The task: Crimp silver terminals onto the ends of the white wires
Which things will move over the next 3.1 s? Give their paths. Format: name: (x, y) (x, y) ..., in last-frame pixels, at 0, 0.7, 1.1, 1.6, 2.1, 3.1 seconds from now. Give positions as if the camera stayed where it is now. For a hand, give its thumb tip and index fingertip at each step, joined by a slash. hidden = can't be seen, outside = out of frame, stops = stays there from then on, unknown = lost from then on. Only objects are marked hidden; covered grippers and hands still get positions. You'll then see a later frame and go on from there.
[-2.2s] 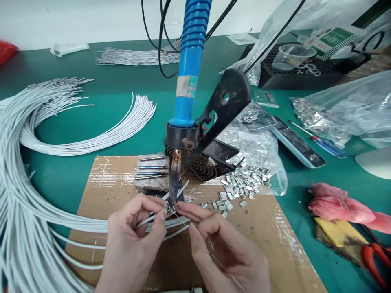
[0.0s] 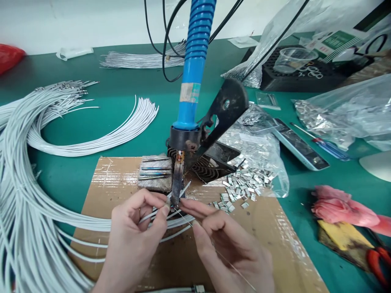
right hand: (194, 220)/(199, 244) (192, 221)/(195, 243) (190, 222)/(195, 244) (190, 221)/(195, 243) (190, 221)/(192, 240) (187, 220)/(189, 237)

